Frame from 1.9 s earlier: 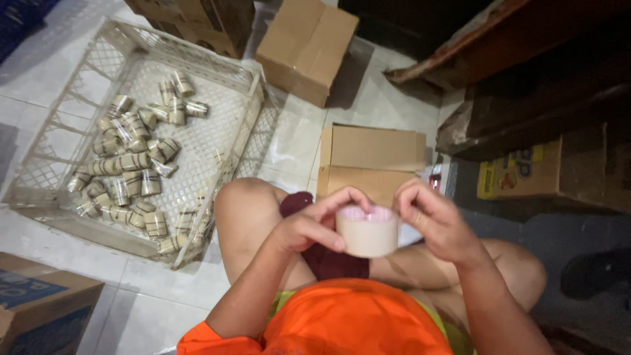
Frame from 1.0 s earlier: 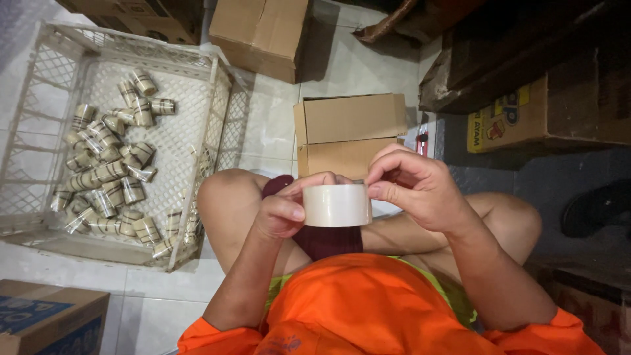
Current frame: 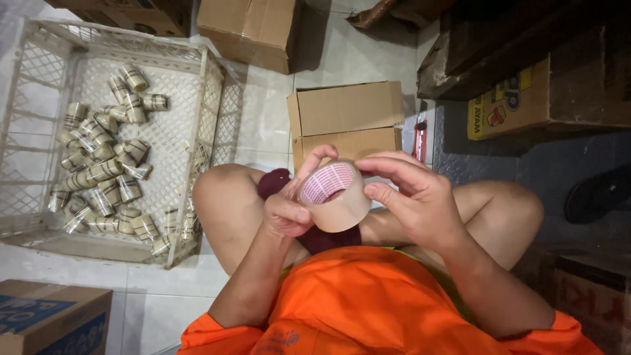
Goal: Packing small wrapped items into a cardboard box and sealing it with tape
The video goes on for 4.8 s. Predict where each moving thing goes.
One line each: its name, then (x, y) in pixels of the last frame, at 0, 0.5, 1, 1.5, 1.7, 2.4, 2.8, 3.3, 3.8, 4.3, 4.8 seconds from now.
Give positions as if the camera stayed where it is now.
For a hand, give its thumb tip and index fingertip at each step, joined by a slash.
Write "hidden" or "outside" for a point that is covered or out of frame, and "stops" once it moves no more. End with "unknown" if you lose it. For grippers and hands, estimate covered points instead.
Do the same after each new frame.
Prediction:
roll of clear packing tape: (334, 195) (326, 183) (330, 189) (332, 188) (331, 187) (329, 187) (327, 188) (339, 180) (340, 185) (337, 182) (332, 182)
left hand: (308, 219)/(330, 153) (333, 232)/(319, 146) (342, 234)/(326, 151) (332, 235)/(326, 144) (337, 236)/(326, 145) (341, 234)/(321, 148) (341, 233)/(318, 147) (353, 229)/(332, 142) (355, 230)/(333, 148) (353, 227)/(328, 145) (347, 226)/(324, 144)
right hand: (364, 187)/(361, 165) (369, 185)/(364, 171) (364, 192)/(369, 173) (371, 181)/(369, 168) (368, 183)/(369, 172) (367, 182)/(369, 176) (361, 190)/(365, 188) (379, 171)/(381, 165) (379, 173)/(383, 174) (377, 179)/(384, 164) (364, 191)/(370, 189)

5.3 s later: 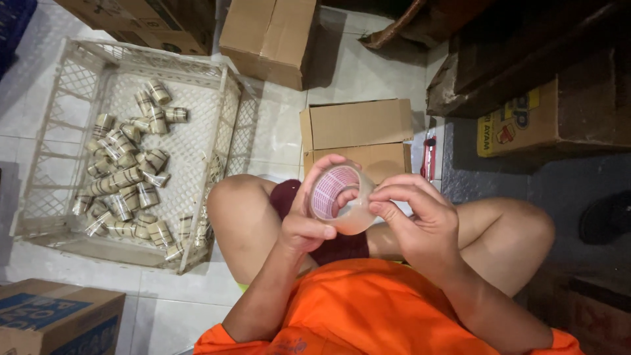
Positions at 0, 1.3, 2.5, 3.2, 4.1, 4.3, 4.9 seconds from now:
roll of clear packing tape: (342, 199) (342, 201) (348, 214) (346, 201) (345, 196) (337, 176) (404, 220)
left hand: (336, 241)/(341, 160) (359, 242)/(334, 166) (335, 218)/(354, 174) (337, 190)/(351, 177) (345, 189)/(340, 181) (346, 171)/(324, 165) (378, 221)/(354, 197)
right hand: (368, 201)/(372, 195) (377, 200)/(384, 189) (384, 208)/(385, 206) (381, 201)/(378, 184) (386, 194)/(387, 197) (394, 186)/(394, 191) (405, 202)/(402, 211)

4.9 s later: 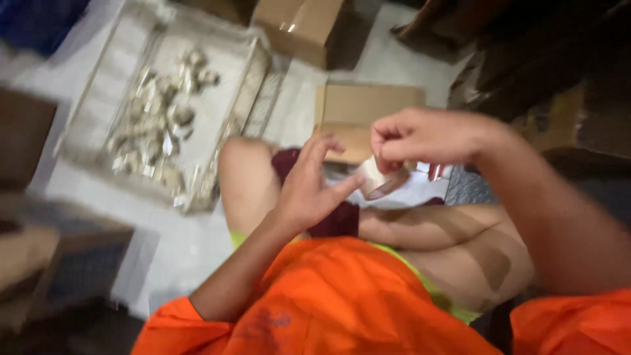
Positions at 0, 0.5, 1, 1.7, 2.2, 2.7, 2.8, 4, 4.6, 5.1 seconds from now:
roll of clear packing tape: (383, 177) (368, 250) (337, 221) (328, 193) (331, 189) hidden hidden (373, 118) stops
left hand: (360, 179)/(341, 152) (392, 235)/(391, 180) (361, 208)/(354, 199) (348, 177)/(346, 165) (348, 171)/(344, 154) (338, 148)/(337, 145) (338, 143)/(338, 139) (324, 124)/(326, 130) (321, 133)/(321, 137) (322, 133)/(313, 105)
right hand: (386, 159)/(383, 170) (396, 219)/(396, 224) (362, 194)/(374, 186) (375, 154)/(377, 124) (357, 156)/(359, 155) (358, 148)/(368, 119) (341, 181)/(365, 129) (391, 128)/(386, 105) (390, 129)/(389, 108) (392, 130)/(392, 107)

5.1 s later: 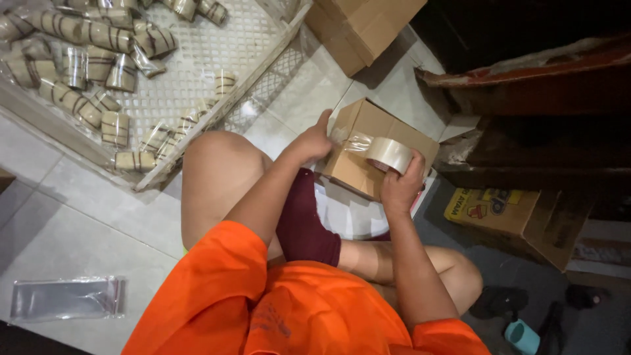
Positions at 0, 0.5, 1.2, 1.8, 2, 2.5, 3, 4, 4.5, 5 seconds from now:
roll of clear packing tape: (388, 155) (391, 157) (390, 156) (391, 156) (392, 154) (417, 160) (450, 184) (448, 190) (461, 191) (468, 192)
small plain cardboard box: (378, 150) (383, 152) (386, 155) (390, 158) (390, 157) (390, 160) (378, 154) (366, 152) (373, 153) (369, 149)
left hand: (335, 146)/(331, 110) (352, 188)/(376, 110) (348, 185)/(385, 113) (348, 191)/(398, 124) (350, 189)/(402, 124) (352, 189)/(396, 127) (375, 198)/(425, 147) (410, 203)/(424, 164) (420, 215)/(431, 167) (414, 204)/(427, 164)
right hand: (399, 170)/(410, 150) (397, 171)/(408, 151) (395, 166)/(405, 151) (396, 166)/(405, 152) (395, 165)/(407, 149) (409, 189)/(415, 157) (438, 181)/(448, 183) (428, 187)/(435, 188) (440, 187)/(447, 188) (445, 186)/(451, 188)

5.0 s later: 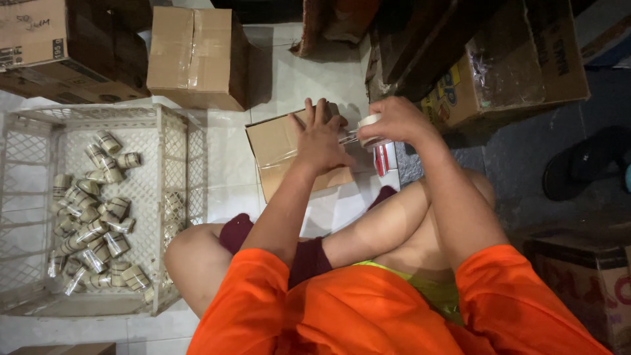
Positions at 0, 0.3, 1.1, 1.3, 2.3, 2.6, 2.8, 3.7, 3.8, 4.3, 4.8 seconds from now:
roll of clear packing tape: (373, 131) (371, 134) (369, 140) (370, 138) (360, 142) (360, 144) (360, 144) (346, 189) stops
small plain cardboard box: (299, 152) (299, 153) (302, 154) (305, 152) (300, 154) (303, 154) (303, 153) (298, 130) stops
left hand: (355, 171)/(343, 127) (351, 166)/(344, 127) (349, 177)/(343, 130) (363, 183)/(350, 132) (359, 179)/(343, 126) (330, 211)/(300, 191) (301, 189)/(273, 194) (314, 182)/(280, 138) (312, 182)/(281, 137) (318, 178)/(333, 134) (314, 191)/(343, 129)
right hand: (356, 140)/(372, 131) (356, 142)/(372, 135) (356, 143)/(369, 139) (356, 144)/(371, 140) (346, 137)/(352, 131) (346, 147)/(324, 99) (346, 149)/(329, 111) (333, 176)/(345, 150) (335, 177)/(347, 151) (336, 178)/(353, 156) (340, 178)/(345, 164)

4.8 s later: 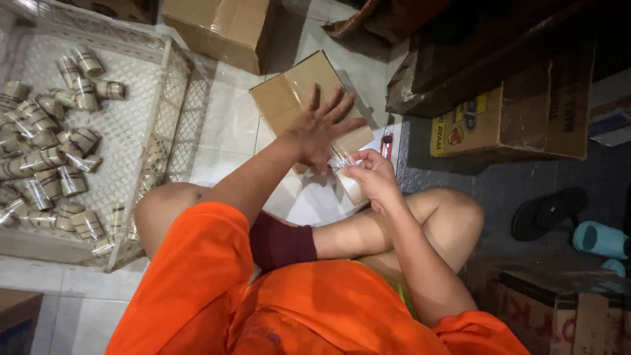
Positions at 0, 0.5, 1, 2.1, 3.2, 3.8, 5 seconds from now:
roll of clear packing tape: (354, 183) (353, 184) (346, 184) (333, 175) (325, 184) (326, 188) (246, 155)
small plain cardboard box: (311, 109) (311, 110) (309, 110) (306, 111) (314, 92) stops
red utility knife: (386, 145) (386, 145) (386, 145) (386, 145) (386, 145) (387, 153) (372, 159)
left hand: (319, 177)/(365, 123) (321, 176)/(363, 123) (321, 174)/(363, 123) (321, 168)/(269, 122) (321, 157)/(320, 158) (320, 160)/(323, 161) (232, 133)/(231, 130)
right hand: (345, 171)/(352, 159) (343, 172)/(348, 160) (340, 169)/(346, 159) (328, 155)/(362, 108) (317, 143)/(362, 107) (390, 153)/(388, 150) (324, 166)/(314, 153)

